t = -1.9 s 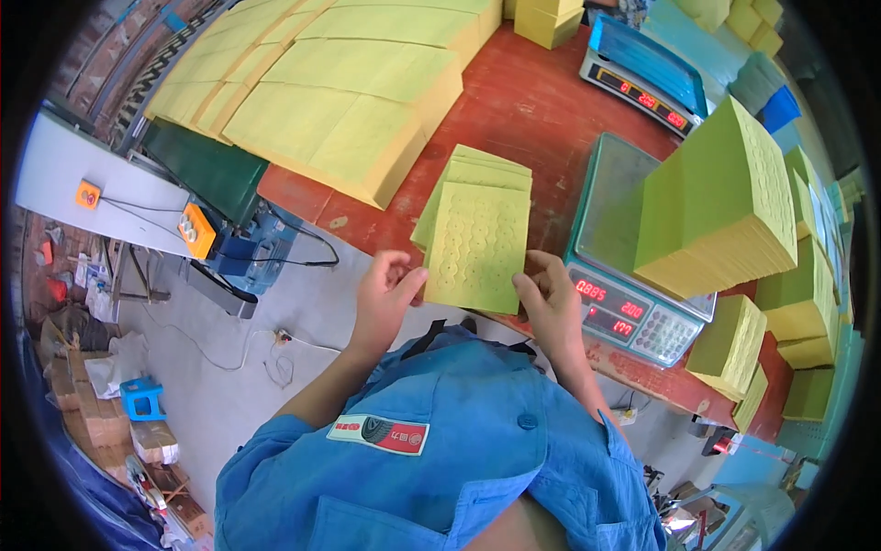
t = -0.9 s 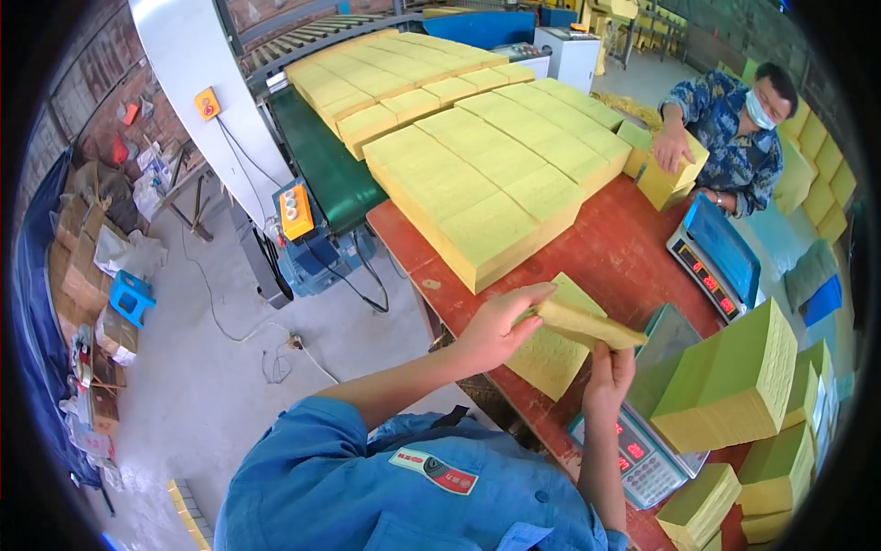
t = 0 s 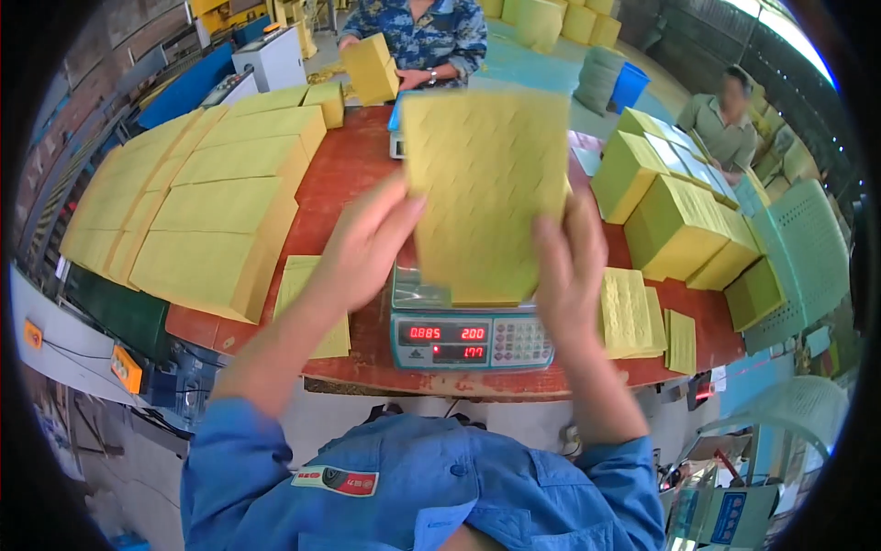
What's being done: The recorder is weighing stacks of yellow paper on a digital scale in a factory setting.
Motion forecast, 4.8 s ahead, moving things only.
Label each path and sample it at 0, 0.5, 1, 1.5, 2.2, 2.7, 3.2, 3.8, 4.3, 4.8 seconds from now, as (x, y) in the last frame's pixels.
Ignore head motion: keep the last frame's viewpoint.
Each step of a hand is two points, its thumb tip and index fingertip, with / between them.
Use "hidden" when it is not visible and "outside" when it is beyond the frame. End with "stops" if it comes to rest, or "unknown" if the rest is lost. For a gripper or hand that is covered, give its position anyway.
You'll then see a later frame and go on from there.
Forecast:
thin sheaf of yellow paper: (487, 190) (522, 141) (525, 157) (521, 156) (517, 161) hidden hidden hidden hidden hidden
tall stack of yellow paper: (491, 292) (491, 292) (491, 292) (491, 292) (491, 292) (491, 292) (491, 292) (510, 214) (509, 222) (527, 237)
left hand: (414, 197)/(433, 184) (484, 124)/(472, 144) (486, 139)/(468, 158) (480, 147)/(466, 165) (473, 150)/(460, 170) (276, 298)/(259, 285) (314, 330)/(287, 305) (376, 143)/(380, 148) (488, 170)/(491, 195) (506, 177)/(504, 199)
right hand: (535, 215)/(535, 206) (557, 144)/(550, 136) (557, 161)/(564, 137) (568, 143)/(572, 124) (566, 170)/(570, 150) (632, 219)/(625, 200) (571, 222)/(566, 204) (516, 201)/(510, 202) (542, 313)/(534, 306) (525, 327)/(504, 316)

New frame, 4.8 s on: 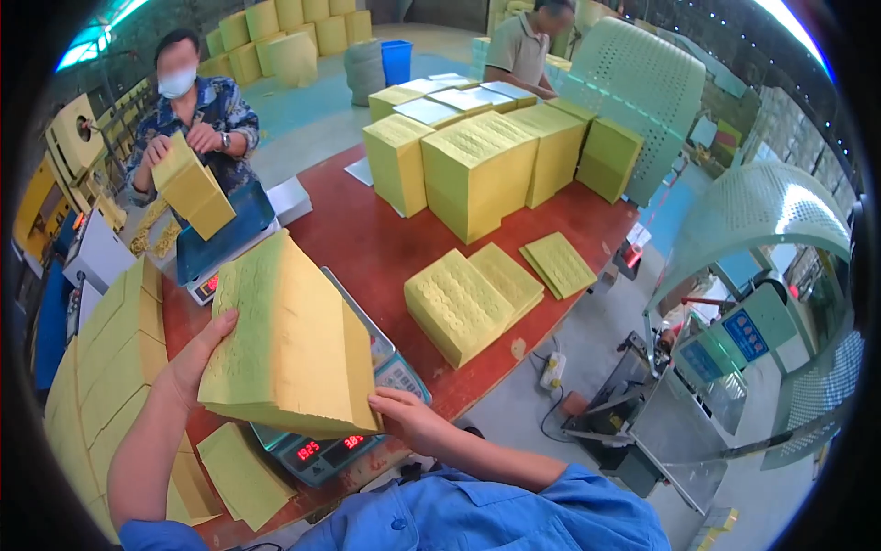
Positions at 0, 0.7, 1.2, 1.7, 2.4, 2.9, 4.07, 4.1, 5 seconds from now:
tall stack of yellow paper: (289, 337) (323, 194) (353, 181) stops
loose stack of yellow paper: (245, 472) (245, 472) (245, 472) (245, 472) (250, 468) (241, 467) (251, 511) (250, 510) (284, 519)
left hand: (228, 309)/(257, 314) (277, 184)/(295, 188) (330, 152)/(337, 175) (327, 188)/(315, 185) (224, 466)/(230, 456) (273, 515)/(214, 473) (221, 516)/(227, 503) (221, 517)/(229, 505) (268, 544)/(279, 530)
right hand: (371, 393)/(352, 392) (379, 207)/(364, 218) (394, 205)/(387, 214) (428, 211)/(410, 209) (300, 490)/(294, 471) (277, 489)/(285, 487) (232, 488)/(227, 473) (229, 486)/(224, 468) (319, 504)/(313, 498)

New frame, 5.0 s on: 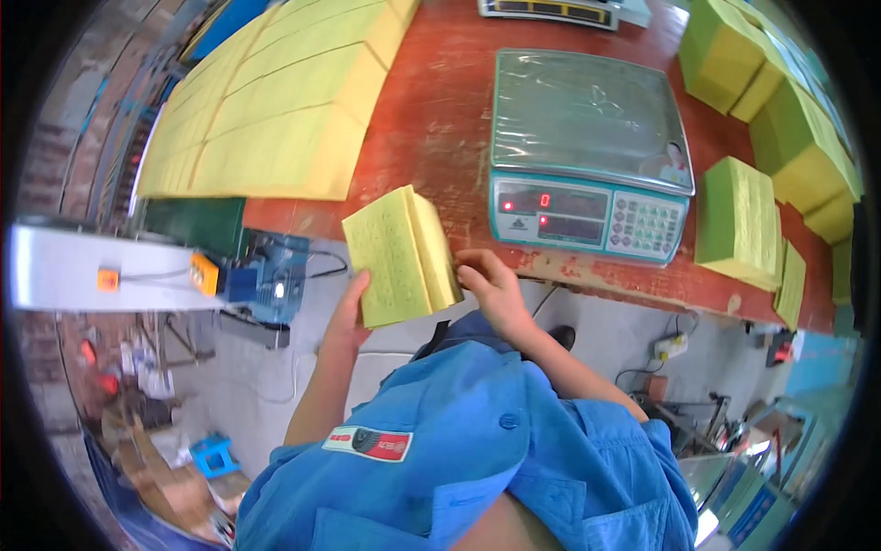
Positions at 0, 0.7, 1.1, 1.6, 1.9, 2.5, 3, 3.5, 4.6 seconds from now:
loose stack of yellow paper: (402, 256) (414, 199) (403, 195) (397, 198) (392, 197) (394, 198) (410, 199) (416, 208) (389, 158)
left hand: (361, 270)/(382, 263) (382, 229)/(381, 204) (365, 214)/(360, 187) (372, 204)/(363, 181) (363, 213)/(348, 183) (357, 212)/(345, 180) (362, 205)/(369, 195) (364, 203)/(388, 201) (346, 185)/(372, 164)
right hand: (462, 268)/(458, 258) (432, 216)/(442, 180) (435, 207)/(455, 168) (405, 222)/(400, 174) (397, 229)/(388, 186) (398, 230)/(392, 186) (453, 163)/(454, 155) (446, 187)/(444, 180) (440, 187)/(438, 143)

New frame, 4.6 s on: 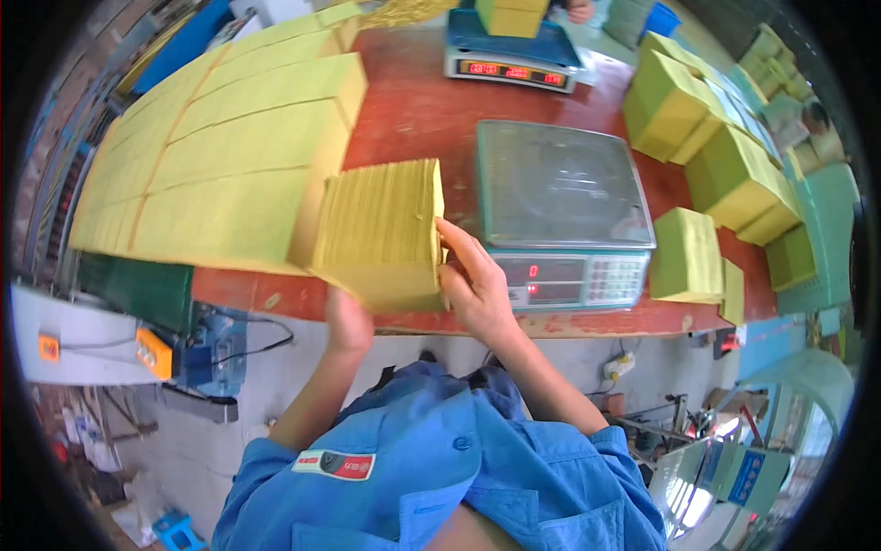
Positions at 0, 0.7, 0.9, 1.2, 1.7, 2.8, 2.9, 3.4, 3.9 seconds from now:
loose stack of yellow paper: (381, 234) (592, 180) (593, 179) (600, 206) (600, 206) (600, 206) (600, 206) (600, 206) (582, 208)
block of yellow paper: (282, 220) (282, 220) (280, 224) (308, 245) (335, 298) (682, 132) (677, 135) (675, 146) (635, 125)
left hand: (337, 263)/(359, 239) (493, 174)/(500, 190) (318, 203)/(274, 176) (321, 274)/(305, 220) (313, 341)/(311, 324) (650, 90)/(618, 96) (642, 96)/(610, 104) (644, 103)/(604, 118) (556, 98)/(561, 108)
right hand: (450, 271)/(447, 225) (618, 173)/(621, 148) (622, 175)/(625, 145) (534, 248)/(530, 199) (379, 307)/(384, 255) (675, 129)/(649, 134) (667, 134)/(641, 137) (661, 145)/(638, 142) (643, 142)/(609, 134)

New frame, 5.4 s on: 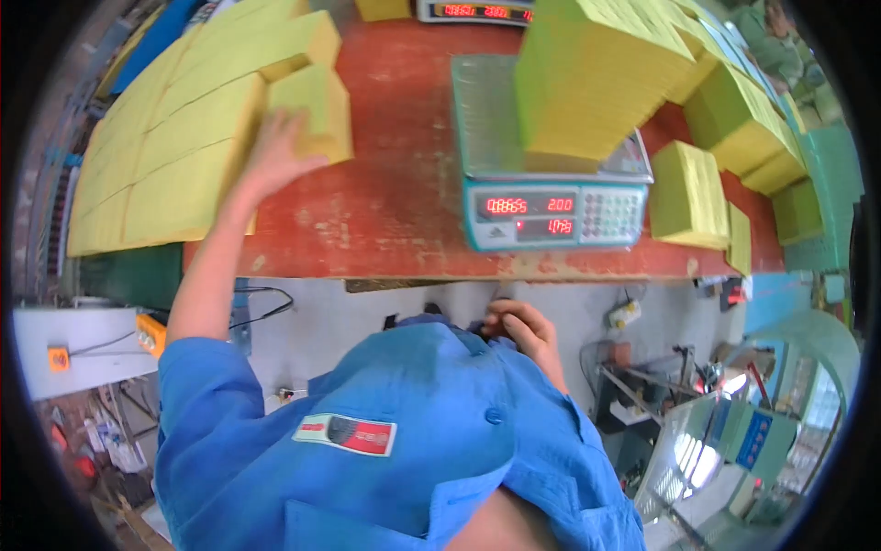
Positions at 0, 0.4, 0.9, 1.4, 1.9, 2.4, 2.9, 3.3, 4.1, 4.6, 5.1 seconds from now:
loose stack of yellow paper: (578, 117) (578, 117) (578, 117) (578, 117) (578, 117) (578, 117) (578, 117) (578, 117) (578, 117) (559, 123) (599, 141)
block of yellow paper: (613, 41) (613, 41) (613, 41) (613, 41) (613, 41) (613, 41) (613, 41) (613, 41) (613, 41) (574, 25) (606, 59)
thin sheaf of yellow paper: hidden (301, 103) (298, 97) (382, 193) outside outside outside hidden hidden hidden hidden
left hand: (314, 154)/(297, 112) (298, 146)/(296, 133) (290, 130)/(290, 126) (363, 244)/(350, 211) outside outside outside/(522, 10) (194, 143)/(212, 159) (292, 112)/(315, 132) outside (559, 31)/(550, 61)
right hand: (508, 319)/(496, 309) (502, 318)/(491, 308) (472, 293)/(458, 285) (406, 196)/(394, 169) outside outside (675, 15)/(664, 8) (721, 123)/(707, 110) (670, 85)/(656, 77) (593, 54)/(560, 54) (599, 224)/(576, 218)

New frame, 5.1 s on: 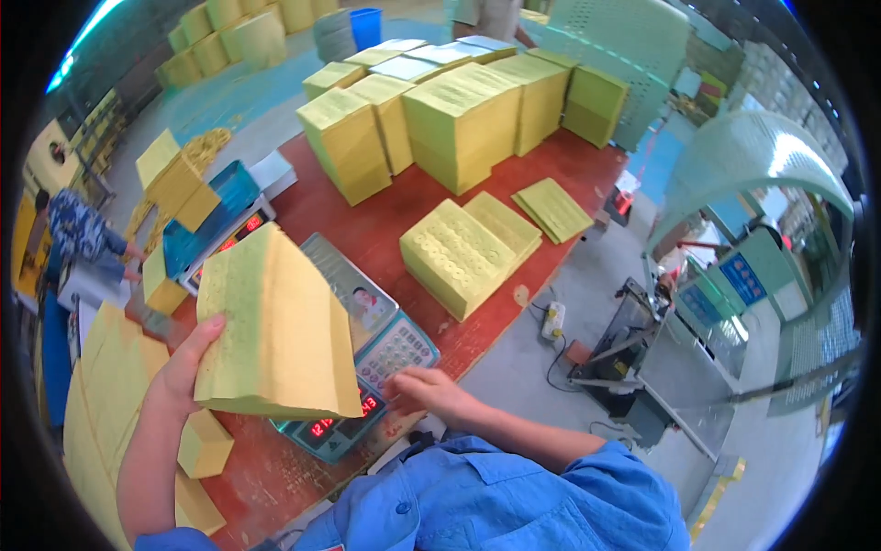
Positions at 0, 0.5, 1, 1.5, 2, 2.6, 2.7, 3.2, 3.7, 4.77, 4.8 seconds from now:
loose stack of yellow paper: (319, 347) (376, 306) (573, 168) (594, 152) (591, 124) (566, 136) (566, 136) (566, 136) (566, 136) hidden hidden
block of yellow paper: (248, 320) (259, 304) (558, 124) (588, 110) (594, 93) (572, 104) (572, 104) (572, 104) (572, 104) hidden hidden
block of yellow paper: (204, 444) (204, 444) (204, 444) (204, 444) (204, 444) (200, 427) (204, 425) (274, 498) (255, 407) (210, 359) (210, 359)
block of yellow paper: (149, 371) (149, 371) (149, 371) (149, 371) (149, 371) (149, 371) (149, 371) (149, 371) (149, 371) (179, 371) (188, 377)
left hand: (219, 321)/(248, 319) (219, 297)/(250, 284) (563, 118)/(561, 136) (587, 102)/(575, 118) (599, 115)/(572, 111) (186, 412)/(162, 419) (201, 411)/(169, 414) (292, 504)/(239, 481) (240, 443)/(252, 408) (194, 375)/(169, 350) (204, 390)/(179, 360)
right hand: (395, 375)/(382, 379) (427, 326)/(406, 314) (591, 165)/(571, 167) (597, 169)/(600, 169) (601, 177)/(600, 169) (317, 449)/(302, 451) (293, 480)/(281, 482) (346, 514)/(342, 511) (324, 447)/(291, 395) (238, 437)/(202, 412) (234, 435)/(199, 409)

